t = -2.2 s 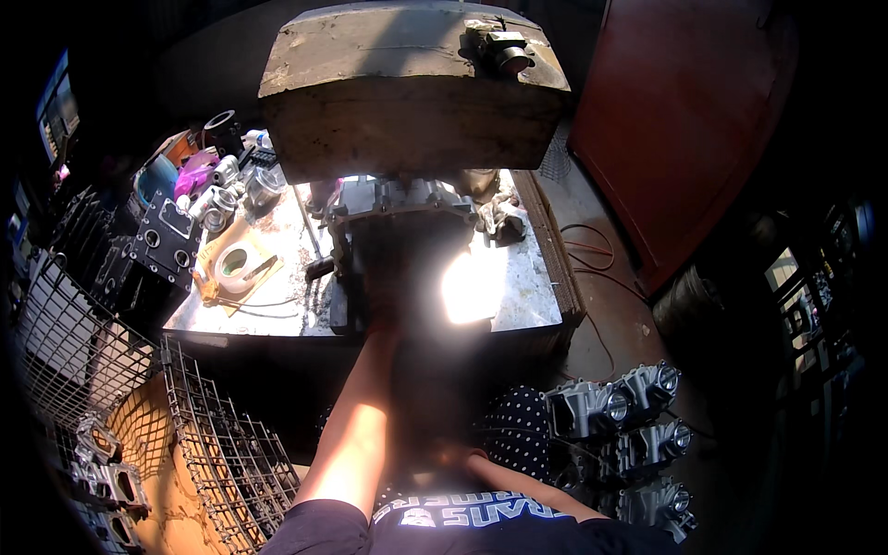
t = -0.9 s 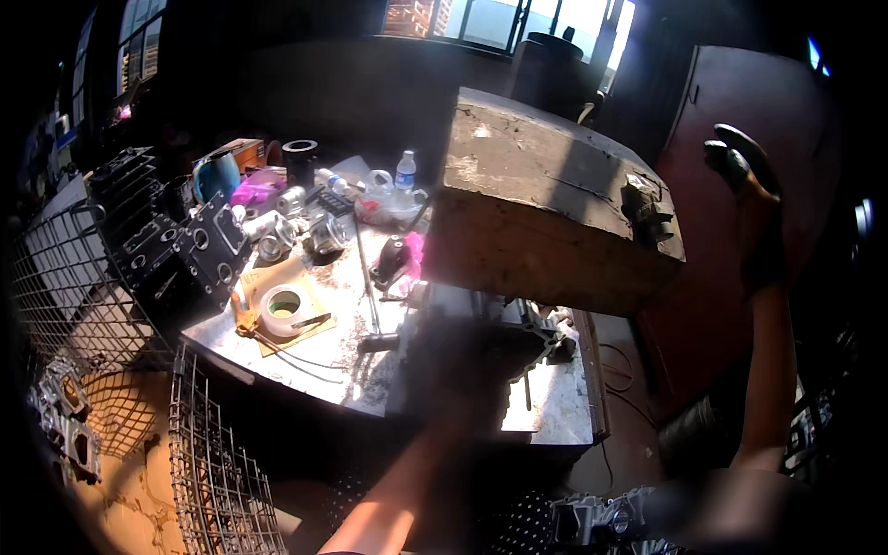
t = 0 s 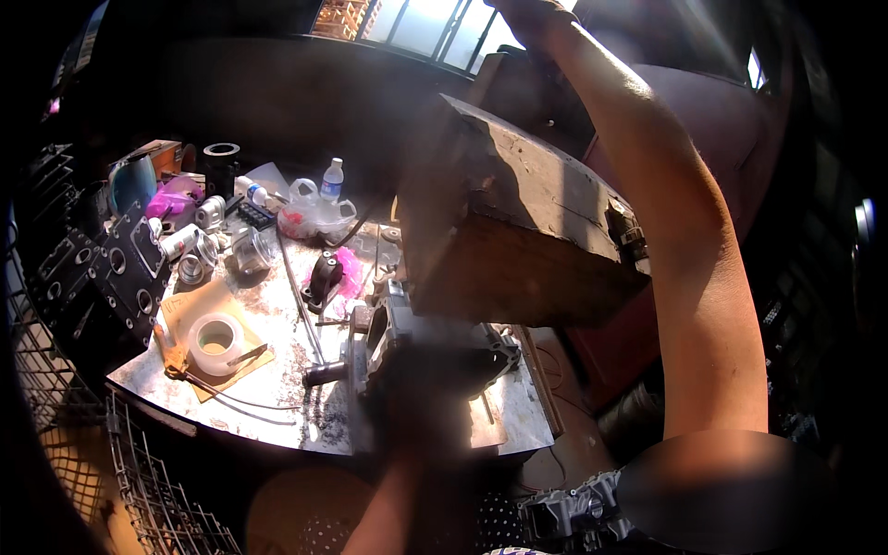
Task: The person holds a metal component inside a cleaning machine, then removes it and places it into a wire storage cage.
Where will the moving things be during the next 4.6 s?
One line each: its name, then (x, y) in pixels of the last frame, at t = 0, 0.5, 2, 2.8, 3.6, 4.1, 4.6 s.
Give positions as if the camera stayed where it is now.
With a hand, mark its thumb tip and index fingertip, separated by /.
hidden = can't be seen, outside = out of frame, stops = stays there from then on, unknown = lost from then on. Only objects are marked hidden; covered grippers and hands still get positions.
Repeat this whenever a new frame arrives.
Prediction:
silver cast metal engine housing: (437, 354) (426, 352) (427, 360) hidden hidden hidden (415, 361)
left hand: (447, 397)/(431, 368) (456, 396)/(440, 364) (421, 398)/(426, 370) unknown
right hand: (518, 38)/(516, 25) (561, 42)/(552, 28) (480, 514)/(476, 511) (416, 554)/(406, 546) outside/(409, 543) stops

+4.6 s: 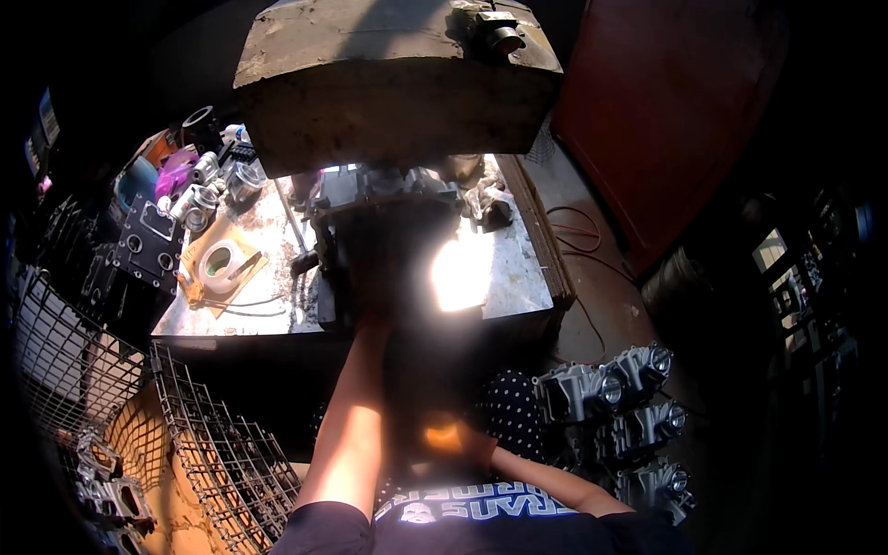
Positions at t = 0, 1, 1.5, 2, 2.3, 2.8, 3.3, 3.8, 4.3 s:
left hand: (396, 267)/(391, 240) (399, 267)/(389, 239) (400, 269)/(389, 239) (397, 272)/(389, 240) (398, 273)/(389, 241) (400, 273)/(394, 243) (394, 266)/(387, 242) (384, 268)/(385, 241) (376, 268)/(383, 241)
right hand: (414, 433)/(413, 419) (418, 442)/(412, 425) (418, 440)/(413, 424) (419, 428)/(414, 417) (418, 433)/(416, 418) (432, 412)/(428, 391) (469, 246)/(471, 232) (447, 248)/(454, 233) (444, 242)/(451, 234)

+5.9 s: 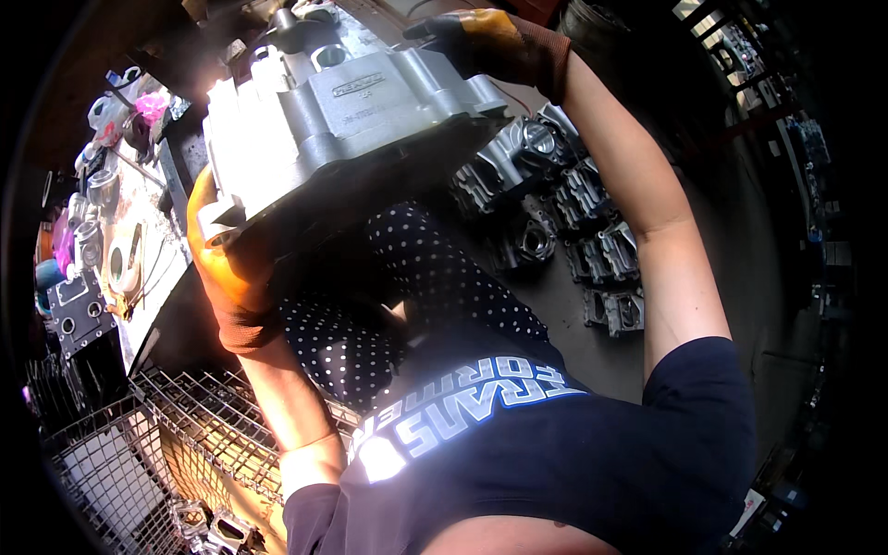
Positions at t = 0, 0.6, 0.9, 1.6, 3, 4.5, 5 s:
silver cast metal engine housing: (354, 139) (638, 258) (544, 245) (492, 267) stops
silver cast metal engine housing: hidden hidden hidden outside outside (219, 113) (220, 115)
left hand: (244, 204)/(234, 170) (518, 252)/(548, 222) (292, 276)/(275, 236) outside outside (181, 179)/(170, 155) (149, 163)/(160, 141)
right hand: (444, 33)/(414, 32) (620, 191)/(606, 177) (562, 223)/(566, 205) (463, 183)/(457, 175) (284, 286)/(276, 279) (285, 52)/(279, 63) (280, 73)/(285, 61)

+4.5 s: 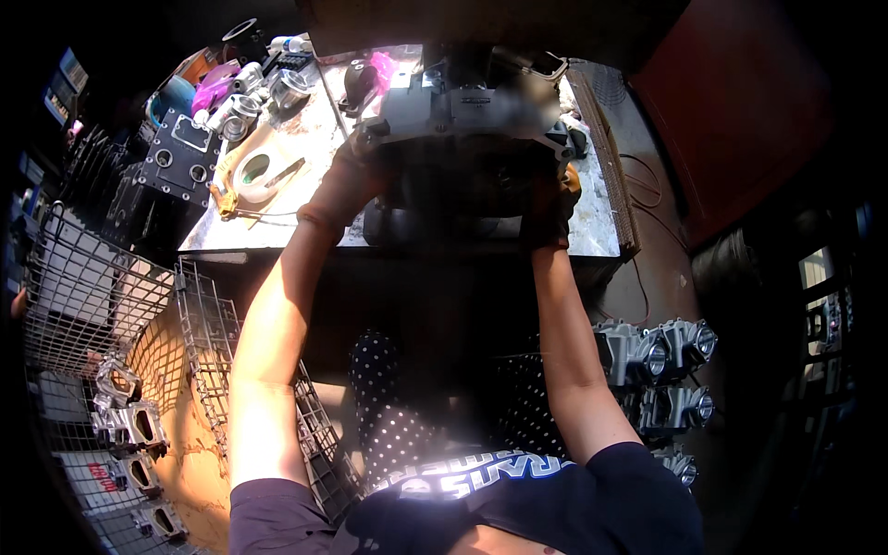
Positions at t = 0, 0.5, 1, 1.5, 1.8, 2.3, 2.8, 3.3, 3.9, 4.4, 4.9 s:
left hand: (384, 165)/(392, 136) (368, 123)/(392, 115) (392, 125)/(394, 111) (412, 127)/(403, 105) (391, 124)/(379, 105) (454, 175)/(442, 145) (452, 175)/(449, 154) (450, 176)/(447, 156) (458, 176)/(465, 143) (429, 176)/(434, 153) (456, 182)/(460, 146)
right hand: (556, 157)/(539, 157) (522, 157)/(530, 148) (520, 152)/(531, 143) (642, 82)/(678, 60) outside (560, 195)/(585, 172) (464, 386)/(467, 373) (475, 383)/(480, 378) stops

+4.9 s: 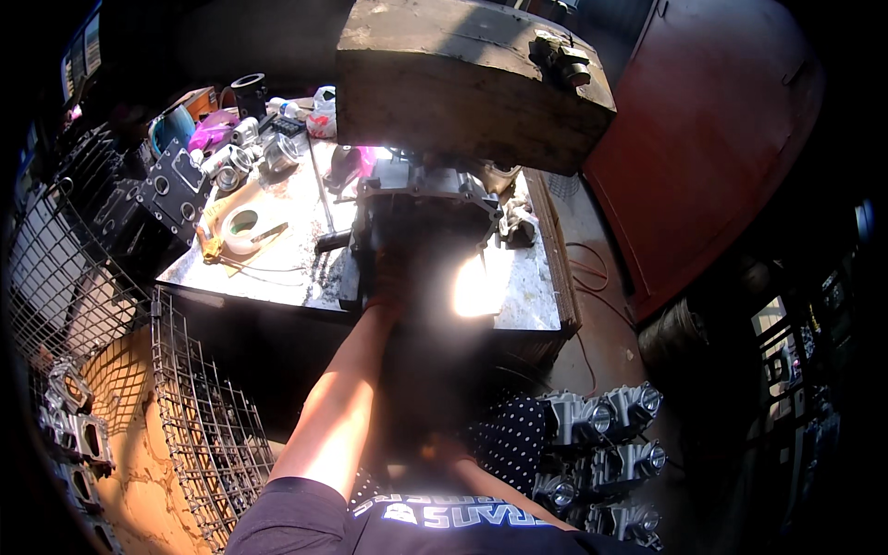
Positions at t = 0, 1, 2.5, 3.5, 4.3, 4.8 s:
silver cast metal engine housing: (427, 225) (418, 239) (446, 244) (433, 233) (420, 228) (418, 226)
left hand: (418, 263)/(425, 231) (402, 264)/(404, 238) (427, 277)/(422, 252) (424, 261)/(421, 234) (411, 266)/(410, 238) (412, 272)/(407, 237)
right hand: (423, 449)/(429, 441) (664, 65)/(634, 55) outside outside (401, 444)/(400, 436) (396, 455)/(400, 443)

